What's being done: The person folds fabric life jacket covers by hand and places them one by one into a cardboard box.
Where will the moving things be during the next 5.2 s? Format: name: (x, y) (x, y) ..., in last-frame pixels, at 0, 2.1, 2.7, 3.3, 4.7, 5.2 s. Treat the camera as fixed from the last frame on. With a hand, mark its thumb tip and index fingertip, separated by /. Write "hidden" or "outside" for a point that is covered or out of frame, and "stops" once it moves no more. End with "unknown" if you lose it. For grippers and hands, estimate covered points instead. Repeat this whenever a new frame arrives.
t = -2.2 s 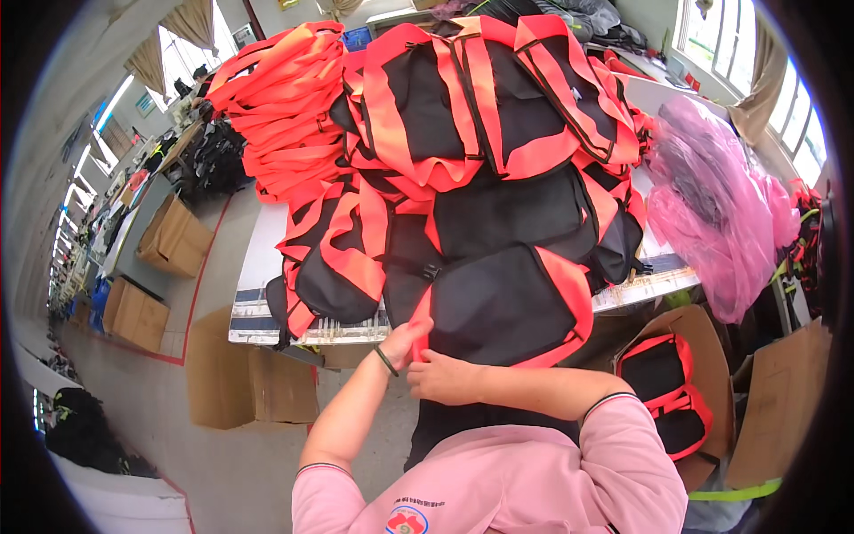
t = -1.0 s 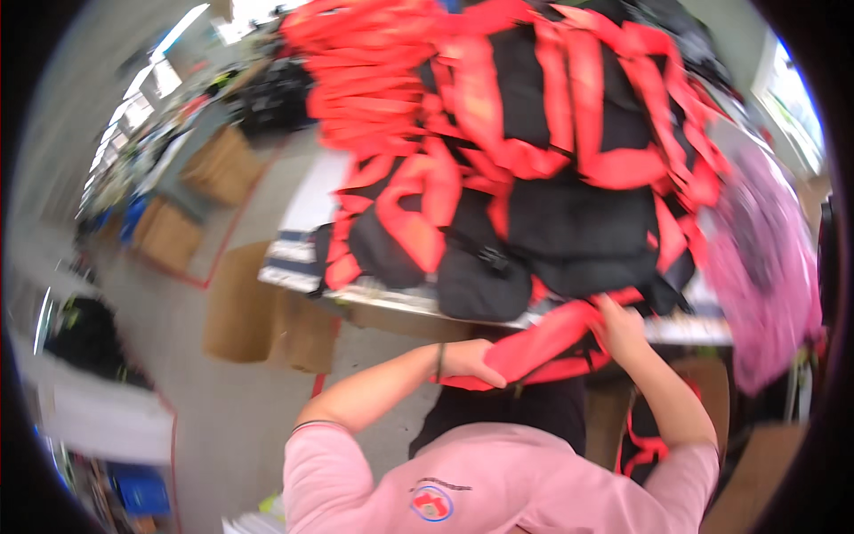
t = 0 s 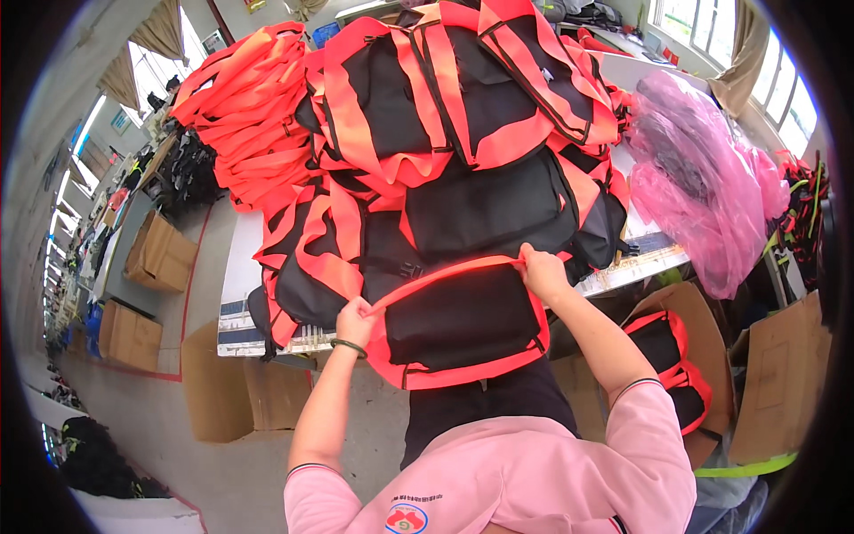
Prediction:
black cover with orange-red trim: (458, 320) (642, 348) (644, 358) stops
black cover with orange-red trim: (318, 270) (318, 270) (321, 254) (419, 307) (446, 376) (459, 385)
left hand: (384, 311)/(370, 313) (356, 303)/(324, 277) (329, 267)/(328, 269) (471, 338)/(466, 325) (398, 367)/(404, 356) (413, 415)/(411, 412)
right hand: (518, 265)/(527, 259) (654, 316)/(653, 311) (471, 315)/(465, 313) (493, 289)/(480, 282) (546, 343)/(539, 348) (573, 352)/(567, 338)

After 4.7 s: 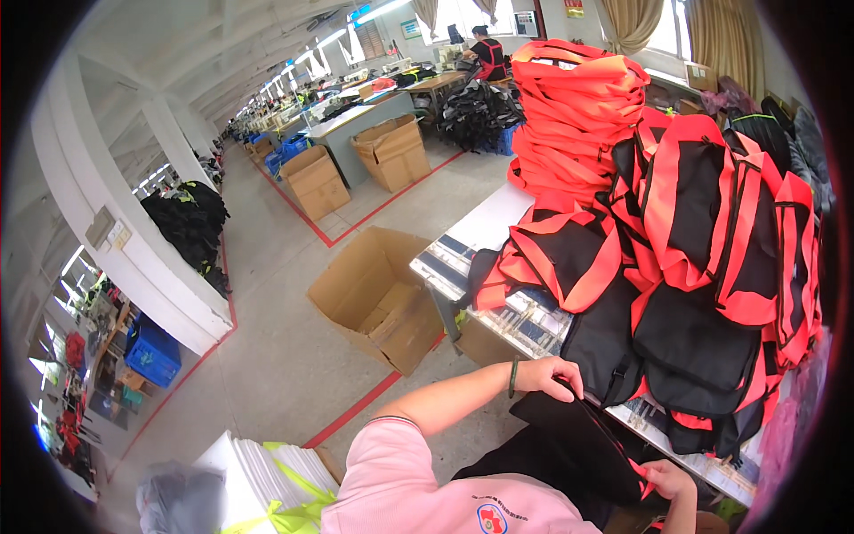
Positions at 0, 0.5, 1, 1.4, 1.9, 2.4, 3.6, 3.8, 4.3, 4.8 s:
black cover with orange-red trim: (584, 438) (591, 452) (597, 449) (650, 418) (610, 371) (613, 399) (700, 421) (660, 425) (607, 448) (603, 444)
left hand: (567, 403)/(576, 399) (536, 444)/(533, 441) (513, 446)/(531, 441) (562, 470)/(573, 464) (577, 292)/(570, 289) (574, 370)/(575, 345) (569, 451)/(584, 446) (583, 354)/(599, 384) (599, 393)/(596, 421) (605, 381)/(609, 411)
right hand: (643, 476)/(634, 477) (657, 497)/(663, 483) (655, 506)/(669, 475) (721, 393)/(727, 389) (691, 403)/(695, 400) (679, 427)/(688, 414) (752, 370)/(748, 356) (593, 414)/(592, 411) (677, 436)/(689, 419) (676, 447)/(672, 444)

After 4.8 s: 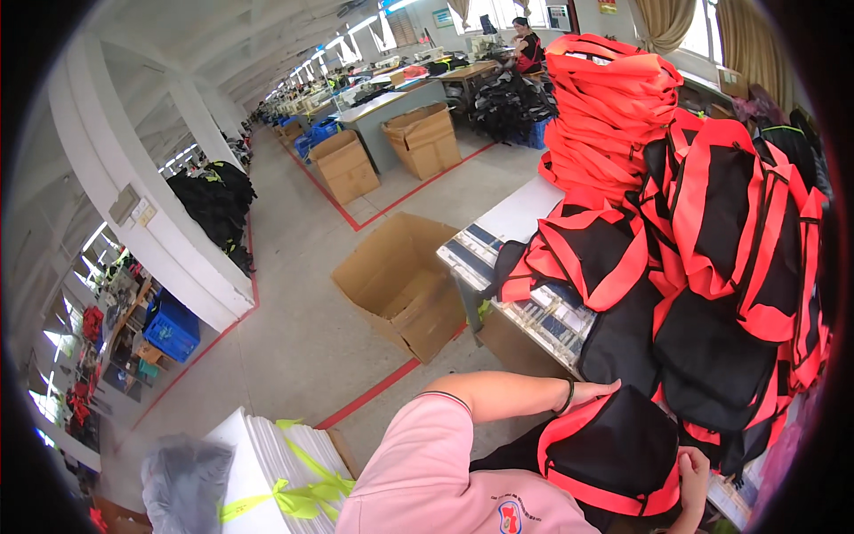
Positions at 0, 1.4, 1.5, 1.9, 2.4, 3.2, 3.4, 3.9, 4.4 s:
black cover with orange-red trim: (614, 449) (634, 462) (643, 457) (637, 412) (624, 427) stops
left hand: (622, 385)/(623, 415) (613, 473)/(629, 462) (619, 457)/(633, 445) (641, 350)/(633, 344) (612, 370)/(610, 359) (609, 361)/(604, 349) (609, 365)/(602, 352) (603, 373)/(602, 361) (610, 373)/(599, 361)
right hand: (683, 460)/(680, 456) (697, 451)/(705, 450) (701, 443)/(709, 443) (710, 412)/(715, 412) (693, 435)/(699, 430) (699, 438)/(705, 435) (689, 445)/(700, 439) (684, 447)/(693, 440) (685, 443)/(696, 429)

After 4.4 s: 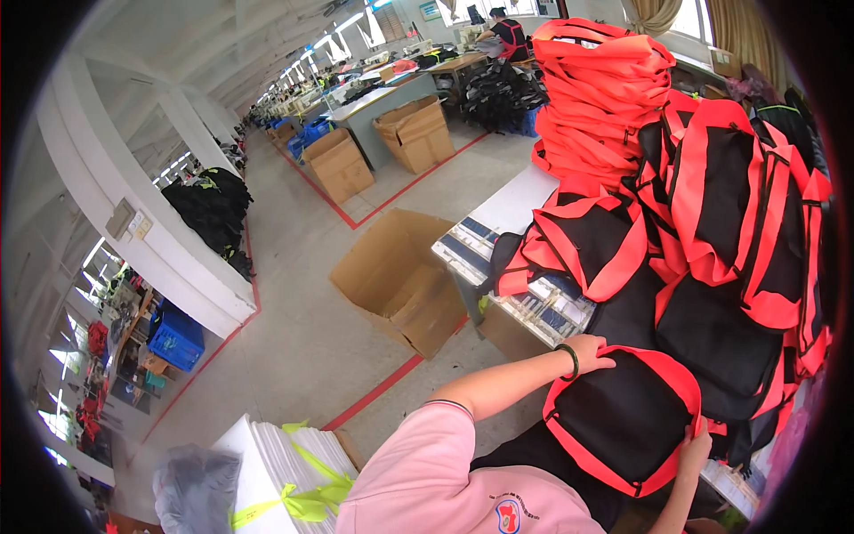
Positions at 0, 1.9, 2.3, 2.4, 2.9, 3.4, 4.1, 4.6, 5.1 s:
black cover with orange-red trim: (623, 418) hidden hidden hidden hidden outside stops
black cover with orange-red trim and buckle: (626, 312) (626, 312) (626, 312) (626, 312) (626, 312) (626, 312) (688, 329) (692, 320) (695, 320)
left hand: (611, 364)/(599, 352) (622, 422)/(632, 410) (594, 449)/(597, 443) (585, 437)/(587, 433) (581, 416)/(579, 418) (585, 418)/(583, 420) (589, 393)/(603, 368) (622, 274)/(631, 267) (631, 257)/(640, 252)

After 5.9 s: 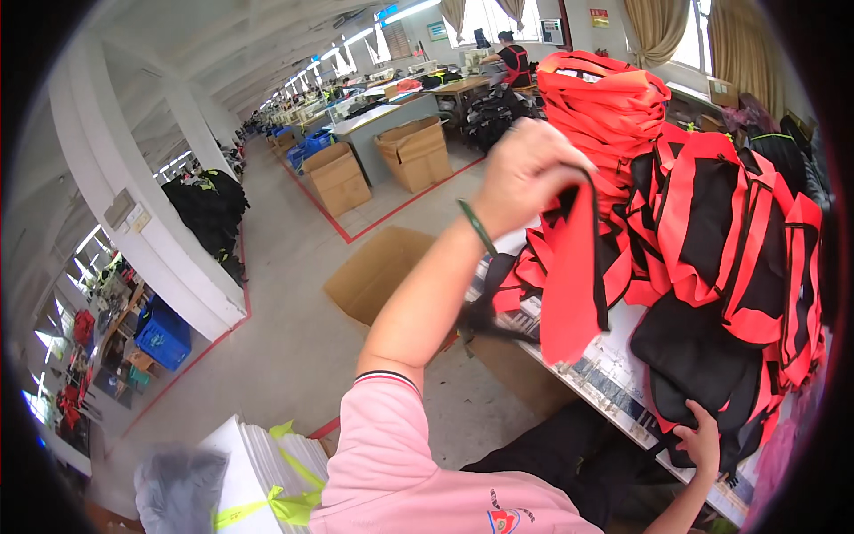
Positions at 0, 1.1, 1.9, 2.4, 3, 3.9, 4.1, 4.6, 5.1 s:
black cover with orange-red trim and buckle: (560, 274) (595, 465) (601, 455) (609, 438) (619, 432) (633, 393) (624, 403) (618, 406) (636, 405)
left hand: (573, 175)/(584, 172) (576, 429)/(575, 440) (571, 435)/(575, 427) (521, 425)/(541, 422) (535, 446)/(552, 441) (597, 333)/(590, 317) (577, 352)/(581, 333) (588, 362)/(582, 344) (573, 343)/(575, 336)
right hand: (682, 427)/(690, 401) (662, 471)/(666, 460) (654, 512)/(658, 467) (665, 480)/(678, 469) (705, 433)/(715, 427) (713, 408)/(721, 402) (696, 419)/(708, 404) (684, 431)/(687, 431) (723, 435)/(728, 414)

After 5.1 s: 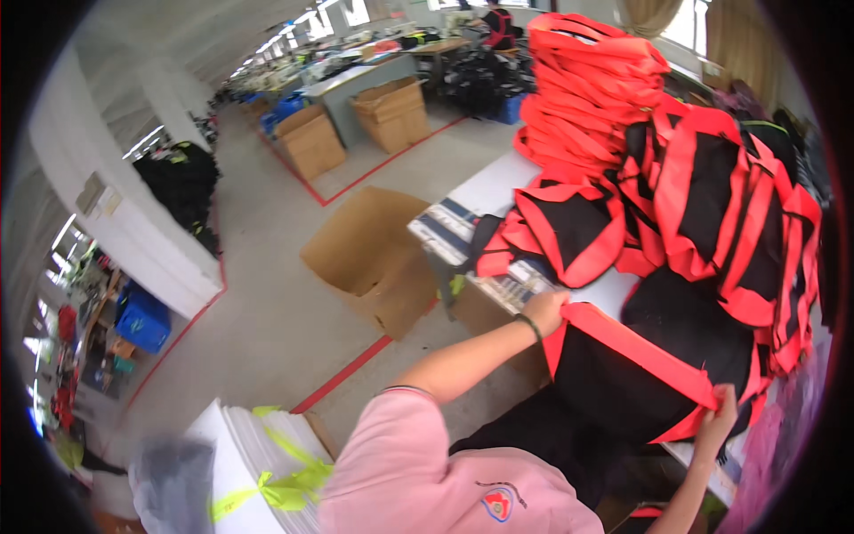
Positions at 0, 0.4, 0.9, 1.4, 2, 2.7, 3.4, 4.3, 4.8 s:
black cover with orange-red trim and buckle: (627, 376) (702, 440) (605, 427) (602, 448) (612, 446) (613, 397) (611, 400) (652, 418) hidden
left hand: (562, 312)/(565, 304) (553, 486)/(561, 485) (588, 356)/(579, 381) (582, 413)/(597, 411) (564, 396)/(572, 398) (605, 314)/(595, 309) (581, 341)/(582, 327) (601, 318)/(603, 306) (613, 376)/(622, 371)
right hand: (716, 411)/(721, 391) (727, 355)/(723, 347) (672, 400)/(672, 396) (661, 444)/(633, 443) (638, 474)/(632, 458) (666, 406)/(674, 414) (662, 414)/(669, 406) (694, 468)/(713, 431) outside

